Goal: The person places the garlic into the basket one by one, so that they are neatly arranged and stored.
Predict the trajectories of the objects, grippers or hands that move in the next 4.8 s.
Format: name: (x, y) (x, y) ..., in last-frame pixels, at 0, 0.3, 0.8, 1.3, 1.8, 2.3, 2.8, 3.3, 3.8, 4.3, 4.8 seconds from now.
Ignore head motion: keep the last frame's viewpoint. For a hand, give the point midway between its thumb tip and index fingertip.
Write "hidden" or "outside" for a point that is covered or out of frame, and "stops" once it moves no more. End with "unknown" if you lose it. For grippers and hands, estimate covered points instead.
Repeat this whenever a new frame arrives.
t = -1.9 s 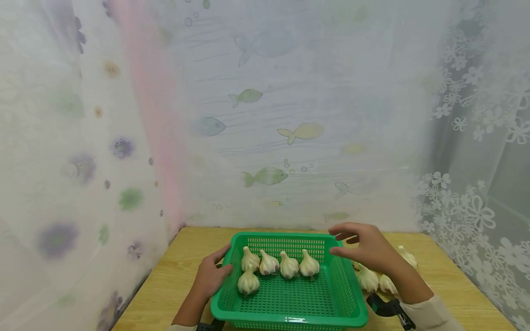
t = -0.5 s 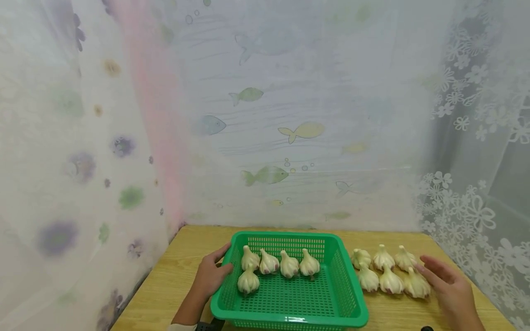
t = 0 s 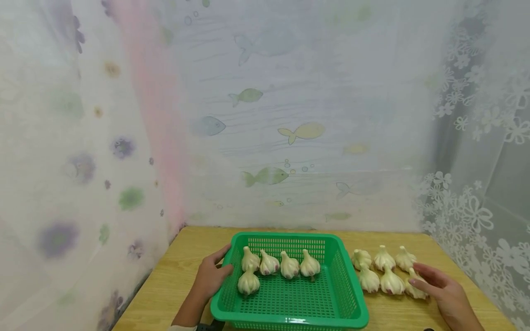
white garlic bulb: (416, 286) (416, 286) (415, 285) (414, 285) (412, 282) (417, 267) (394, 250) (376, 237) (351, 230) (330, 233) (308, 238)
right hand: (409, 268) (407, 270) (408, 270) (409, 269) (412, 265) (411, 254) (391, 237) (373, 226) (346, 222) (324, 224) (301, 231)

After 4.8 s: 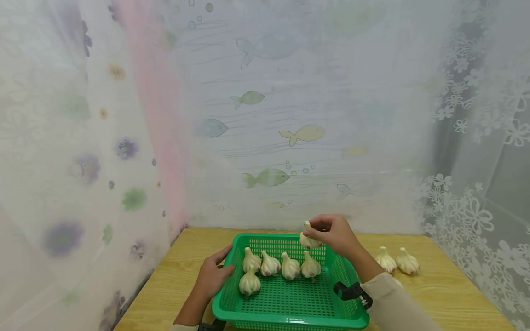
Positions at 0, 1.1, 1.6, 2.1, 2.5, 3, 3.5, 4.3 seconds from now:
white garlic bulb: (310, 238) (281, 263) (277, 274) (275, 277) (272, 280) (273, 283) (272, 285) (270, 281)
right hand: (303, 231) (275, 252) (274, 263) (271, 268) (268, 271) (267, 274) (267, 277) (271, 282)

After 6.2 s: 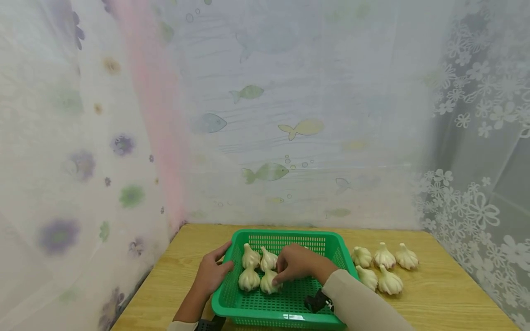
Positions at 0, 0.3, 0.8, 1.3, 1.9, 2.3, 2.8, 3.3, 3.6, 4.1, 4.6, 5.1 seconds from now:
right hand: (274, 282) (273, 280) (271, 271) (288, 255) (318, 249) (341, 247) (369, 254) (384, 261) (385, 266) (384, 272) stops

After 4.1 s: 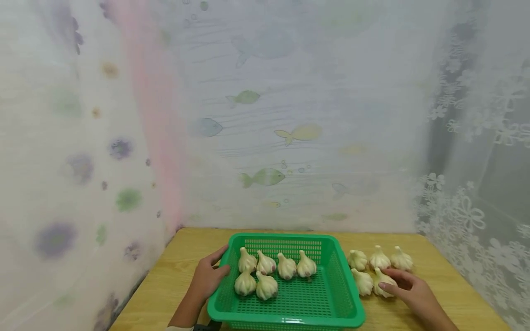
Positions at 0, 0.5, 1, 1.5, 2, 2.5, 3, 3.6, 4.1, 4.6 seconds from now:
white garlic bulb: (384, 284) (384, 284) (384, 283) (384, 282) (384, 274) (378, 261) (364, 253) (350, 243) (335, 245) (321, 248)
right hand: (380, 275) (379, 276) (380, 277) (380, 277) (381, 269) (373, 258) (363, 249) (351, 240) (335, 242) (320, 246)

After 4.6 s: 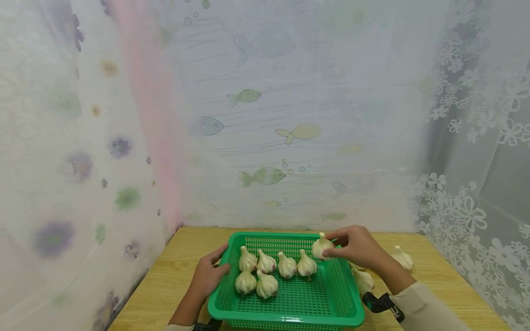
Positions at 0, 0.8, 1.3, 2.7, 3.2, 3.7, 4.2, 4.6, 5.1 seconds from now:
white garlic bulb: (323, 248) (304, 267) (297, 277) (290, 285) stops
right hand: (321, 246) (299, 263) (293, 272) (286, 281) (285, 280) (285, 279) (288, 271) (298, 263) (323, 255)

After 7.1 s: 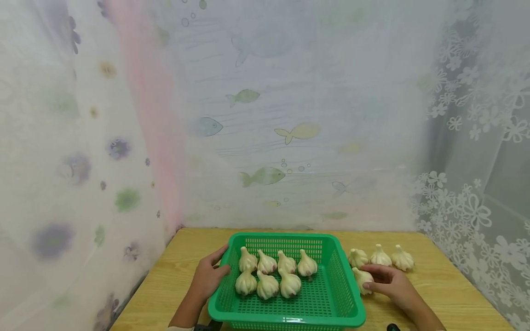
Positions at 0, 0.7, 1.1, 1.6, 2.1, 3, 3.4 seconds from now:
white garlic bulb: (364, 281) (363, 280) (366, 273) (368, 271) (370, 269) (376, 260) (374, 259)
right hand: (362, 274) (362, 271) (367, 266) (369, 268) (372, 266) (380, 258) (376, 255)

